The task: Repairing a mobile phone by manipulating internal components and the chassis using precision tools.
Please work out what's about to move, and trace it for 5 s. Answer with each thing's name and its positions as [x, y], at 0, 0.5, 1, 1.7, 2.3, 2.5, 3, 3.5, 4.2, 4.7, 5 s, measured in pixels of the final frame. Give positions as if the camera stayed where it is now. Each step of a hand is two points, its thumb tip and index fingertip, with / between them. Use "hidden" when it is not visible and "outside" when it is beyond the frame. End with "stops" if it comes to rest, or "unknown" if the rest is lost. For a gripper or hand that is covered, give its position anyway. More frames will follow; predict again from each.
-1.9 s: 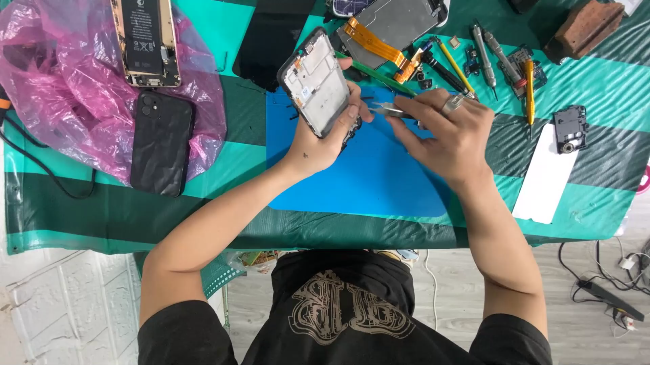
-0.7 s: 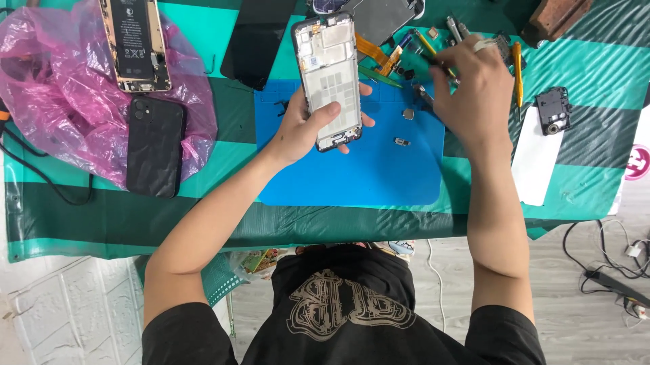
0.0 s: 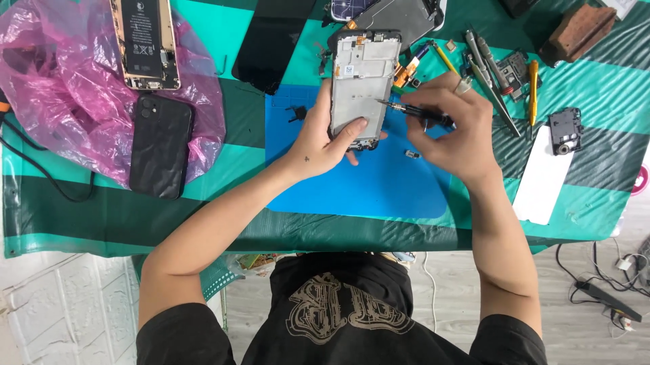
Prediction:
phone chassis with silver inner plate: [362, 89] [370, 84] [376, 87] [379, 89] [373, 76] [374, 75] [373, 77] [370, 74] stops
black precision screwdriver: [418, 112] [411, 114] [402, 115] [404, 114] [401, 117] [400, 116] [400, 115] [398, 121] stops
left hand: [368, 122]/[361, 74] [359, 116]/[368, 72] [360, 117]/[371, 77] [363, 124]/[375, 78] [370, 136]/[365, 67] stops
right hand: [410, 112]/[403, 102] [394, 109]/[392, 102] [390, 112]/[390, 106] [387, 109]/[386, 103] [390, 114]/[389, 114] [387, 114]/[386, 110] [388, 115]/[385, 112] [386, 120]/[384, 117] [383, 121]/[382, 121] [378, 122]/[378, 120] [379, 121]/[378, 117]

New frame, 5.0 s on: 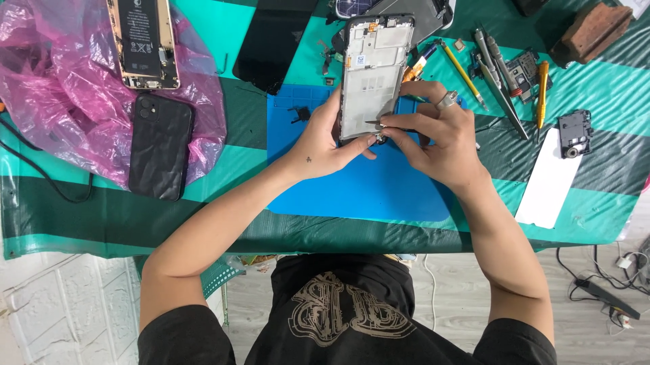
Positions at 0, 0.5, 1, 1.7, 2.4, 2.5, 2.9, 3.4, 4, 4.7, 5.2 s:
phone chassis with silver inner plate: [374, 78] [373, 76] [373, 74] [377, 69] [369, 68] [361, 64] [364, 61] [373, 54] [367, 55] [371, 48] [374, 53]
black precision screwdriver: [400, 127] [404, 130] [456, 125] [556, 74] hidden hidden hidden hidden hidden hidden hidden
left hand: [374, 137]/[367, 71] [376, 136]/[367, 67] [372, 123]/[372, 75] [371, 116]/[371, 70] [369, 118]/[364, 74] [364, 115]/[362, 75] [359, 111]/[361, 64] [362, 106]/[371, 63] [359, 105]/[367, 55] [362, 99]/[371, 53] [360, 102]/[374, 62]
right hand: [386, 125]/[385, 121] [387, 126]/[386, 126] [417, 110]/[418, 108] [541, 69]/[549, 59] [477, 63]/[475, 69] [490, 59]/[482, 62] [532, 48]/[525, 49] [519, 55]/[514, 55] [534, 49]/[531, 50] [525, 48]/[519, 49] [523, 52]/[515, 55]

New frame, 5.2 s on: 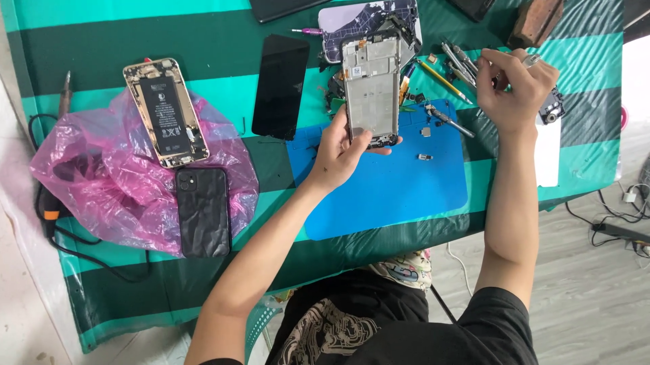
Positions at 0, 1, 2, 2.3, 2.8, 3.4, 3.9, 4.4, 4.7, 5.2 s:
phone chassis with silver inner plate: [372, 90] [384, 97] [385, 93] [384, 92] [386, 93] [380, 91] [379, 92] [395, 104] [384, 93] [358, 83]
left hand: [372, 132]/[371, 96] [368, 136]/[375, 104] [367, 136]/[370, 97] [372, 136]/[366, 97] [376, 139]/[369, 100] [374, 138]/[367, 99] [388, 149]/[383, 113] [397, 158]/[391, 116] [393, 152]/[391, 123] [372, 138]/[360, 98]
right hand: [487, 56]/[481, 60] [378, 134]/[387, 107] [375, 131]/[389, 109] [381, 131]/[386, 102] [382, 137]/[387, 97] [391, 121]/[399, 81] [390, 122]/[390, 120] [391, 125]/[396, 131] [398, 121]/[404, 128] [535, 62]/[517, 55]

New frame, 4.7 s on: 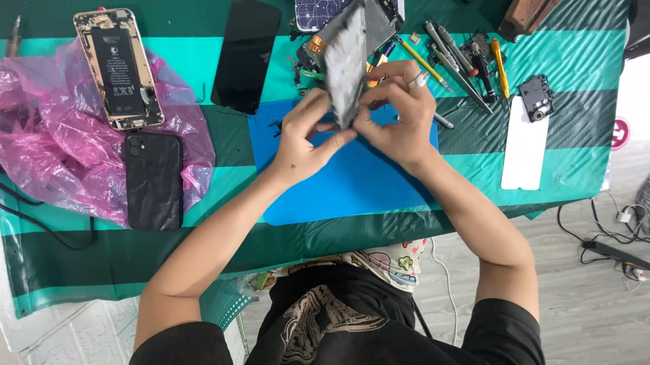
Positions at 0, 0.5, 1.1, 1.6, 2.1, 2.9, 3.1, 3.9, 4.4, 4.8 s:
phone chassis with silver inner plate: [346, 63] [321, 51] [322, 51] [325, 53] [322, 63] [316, 70] [317, 70] [304, 134] [293, 137] [290, 148]
thin yellow craft knife: [425, 64] [425, 64] [425, 64] [425, 64] [425, 64] [420, 62] [438, 61] [503, 44] [405, 164] [380, 162]
metal tweezers: [465, 82] [465, 82] [465, 82] [453, 61] [461, 72] stops
silver screwdriver with red cap: [459, 52] [459, 52] [459, 52] [459, 52] [491, 18] [459, 58] stops
left hand: [354, 132]/[353, 99] [335, 115]/[324, 70] [335, 117]/[324, 71] [337, 118]/[328, 76] [347, 127]/[320, 70] [349, 132]/[315, 70] [349, 132]/[316, 71] [366, 161]/[339, 105] [356, 145]/[314, 91] [341, 131]/[298, 86]
right hand: [361, 97]/[366, 105] [521, 46]/[501, 36] [494, 57]/[489, 50] [459, 55]/[470, 43] [490, 32]/[493, 25] [434, 71]/[437, 65] [446, 68]/[450, 67] [476, 56]/[479, 46] [366, 136]/[358, 141] [337, 150]/[331, 157]

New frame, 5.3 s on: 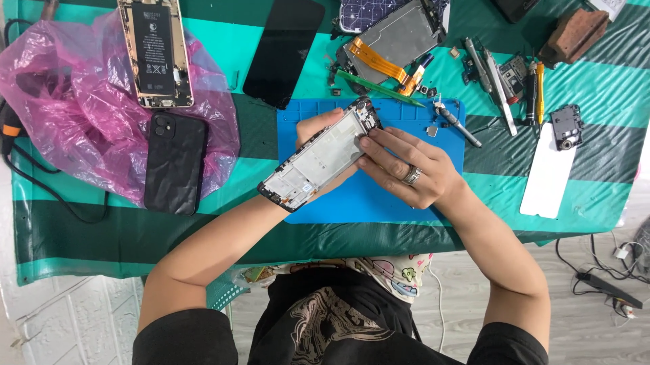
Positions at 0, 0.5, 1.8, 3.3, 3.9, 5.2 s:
left hand: [366, 129]/[335, 92] [364, 123]/[338, 96] [342, 125]/[341, 112] [321, 133]/[347, 123] [314, 136]/[342, 121] [349, 121]/[341, 122]

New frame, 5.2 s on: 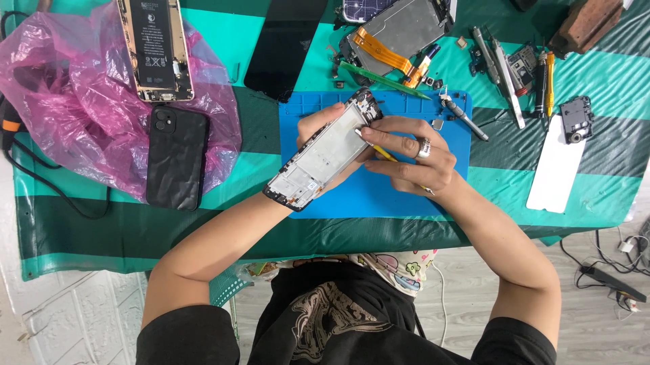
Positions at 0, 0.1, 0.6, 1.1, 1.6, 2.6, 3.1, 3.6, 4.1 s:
left hand: [355, 114]/[346, 115] [368, 121]/[345, 110] [362, 115]/[350, 112] [368, 119]/[351, 119] [343, 114]/[354, 111] [332, 125]/[355, 109] [364, 116]/[354, 106] [367, 123]/[351, 114] [345, 131]/[350, 111]

